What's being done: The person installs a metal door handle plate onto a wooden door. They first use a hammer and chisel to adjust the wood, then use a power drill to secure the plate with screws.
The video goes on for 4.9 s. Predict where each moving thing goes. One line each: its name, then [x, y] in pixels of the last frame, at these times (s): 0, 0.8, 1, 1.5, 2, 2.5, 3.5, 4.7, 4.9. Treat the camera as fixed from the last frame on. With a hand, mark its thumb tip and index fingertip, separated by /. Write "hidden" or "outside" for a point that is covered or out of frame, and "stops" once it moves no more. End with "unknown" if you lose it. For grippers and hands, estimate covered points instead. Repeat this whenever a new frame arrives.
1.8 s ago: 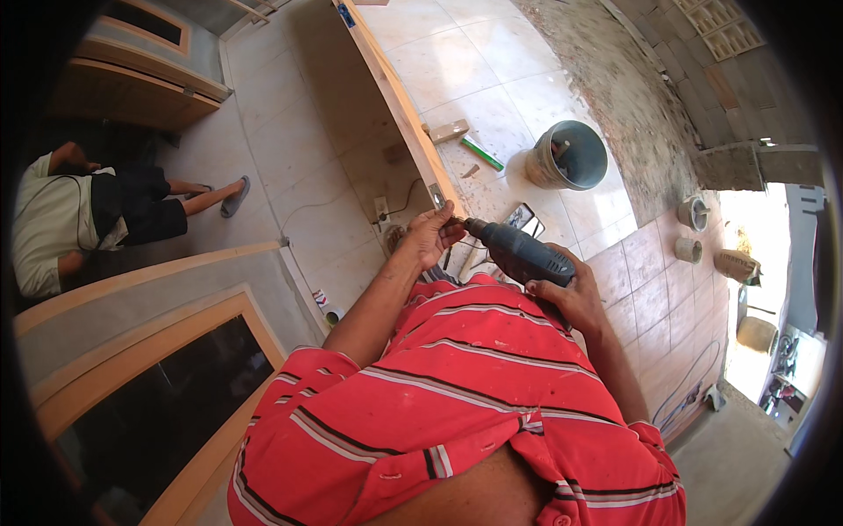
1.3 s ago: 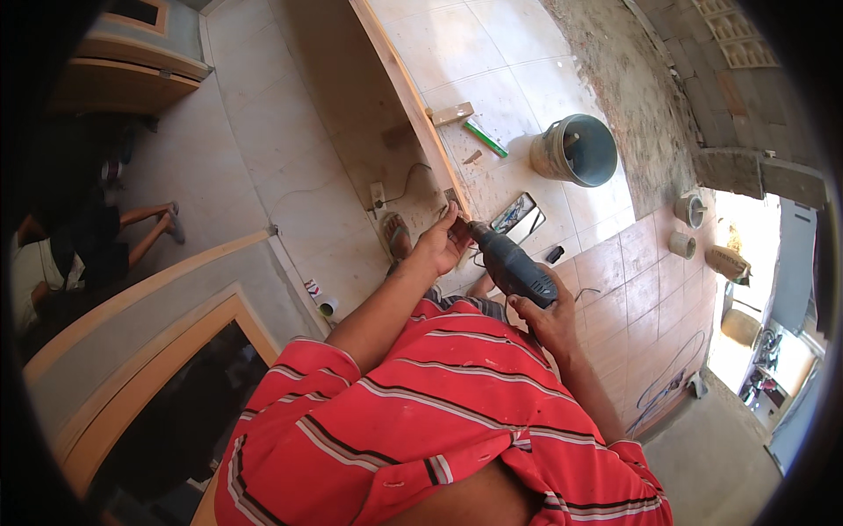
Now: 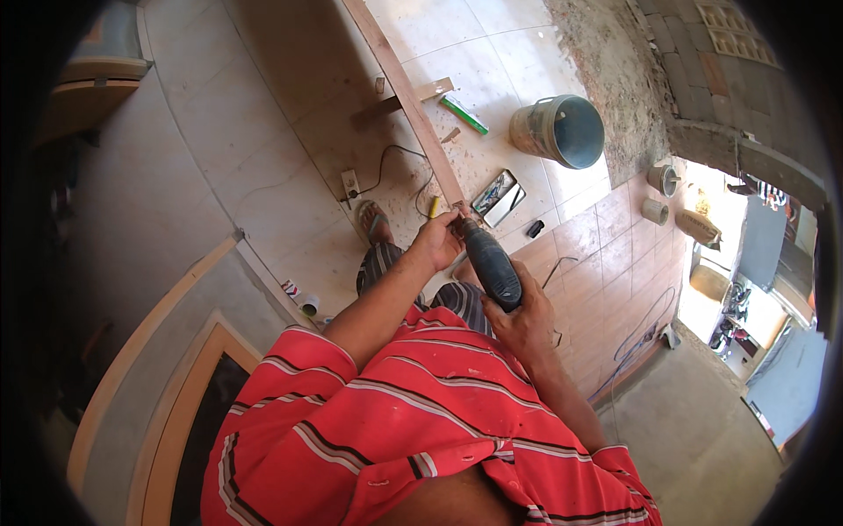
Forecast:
dark teal power drill: [491, 264] [483, 253] [482, 250] [494, 237] [503, 234] [509, 221] [499, 223] [503, 214] [502, 214]
left hand: [454, 209]/[464, 206] [459, 210]/[466, 208] [457, 208]/[468, 207] [459, 209]/[469, 207] [464, 217]/[464, 226] [469, 217]/[456, 224] stops
right hand: [491, 298]/[511, 264] [485, 286]/[506, 244] [486, 282]/[503, 237] [502, 269]/[512, 229] [512, 265]/[524, 228] [515, 246]/[526, 217] [511, 252]/[514, 214] [513, 237]/[519, 202] [513, 237]/[517, 204]

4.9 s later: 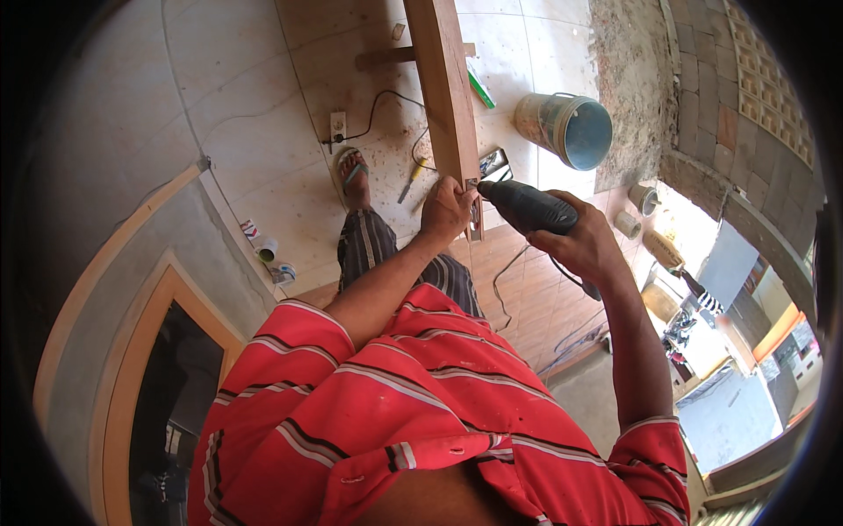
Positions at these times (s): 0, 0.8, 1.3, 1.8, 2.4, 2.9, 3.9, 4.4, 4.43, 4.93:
dark teal power drill: [529, 209] [514, 216] [566, 289] [570, 322] [561, 335] [534, 312] [506, 272] [507, 259] [507, 261] [513, 263]
small metal screw: hidden hidden hidden hidden [484, 257] [468, 221] [469, 192] stops
left hand: [474, 193]/[458, 193] [471, 190]/[455, 187] [420, 207]/[429, 200] [467, 226]/[478, 218] [475, 254]/[477, 251] [458, 216]/[461, 221] [465, 184]/[466, 190] [465, 184]/[472, 187] stops
right hand: [539, 238]/[545, 202] [522, 249]/[531, 210] [567, 321]/[572, 284] [567, 351]/[577, 316] [557, 361]/[570, 325] [526, 347]/[546, 307] [493, 304]/[523, 271] [497, 290]/[529, 257] [497, 291]/[528, 257] [503, 294]/[532, 258]

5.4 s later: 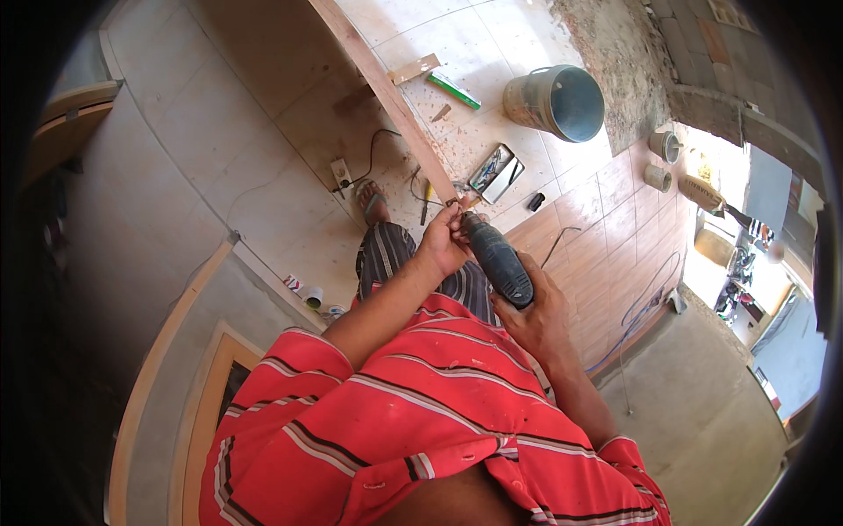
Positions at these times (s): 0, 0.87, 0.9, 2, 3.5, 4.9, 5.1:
dark teal power drill: [499, 263] [501, 258] [501, 258] [493, 247] [501, 237] [505, 245] [503, 244]
left hand: [456, 203]/[469, 198] [459, 205]/[469, 205] [459, 205]/[469, 205] [458, 201]/[473, 201] [474, 220]/[451, 202] [459, 208]/[455, 192] [459, 207]/[456, 195]
right hand: [498, 297]/[521, 252] [502, 294]/[522, 249] [502, 293]/[521, 249] [499, 280]/[514, 233] [506, 271]/[519, 222] [507, 276]/[523, 237] [505, 277]/[521, 233]

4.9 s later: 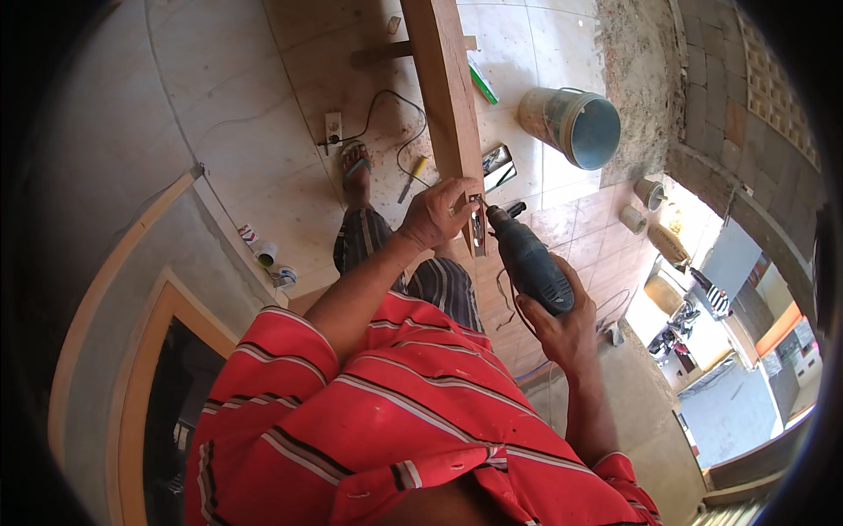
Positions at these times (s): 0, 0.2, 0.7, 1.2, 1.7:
dark teal power drill: [531, 263] [531, 262] [526, 270] [527, 261] [537, 235]
left hand: [477, 205]/[477, 187] [476, 204]/[477, 190] [477, 206]/[478, 199] [474, 200]/[459, 174] [495, 145]/[448, 116]
right hand: [526, 296]/[549, 259] [527, 297]/[550, 255] [520, 309]/[549, 262] [523, 300]/[551, 247] [545, 269]/[555, 221]

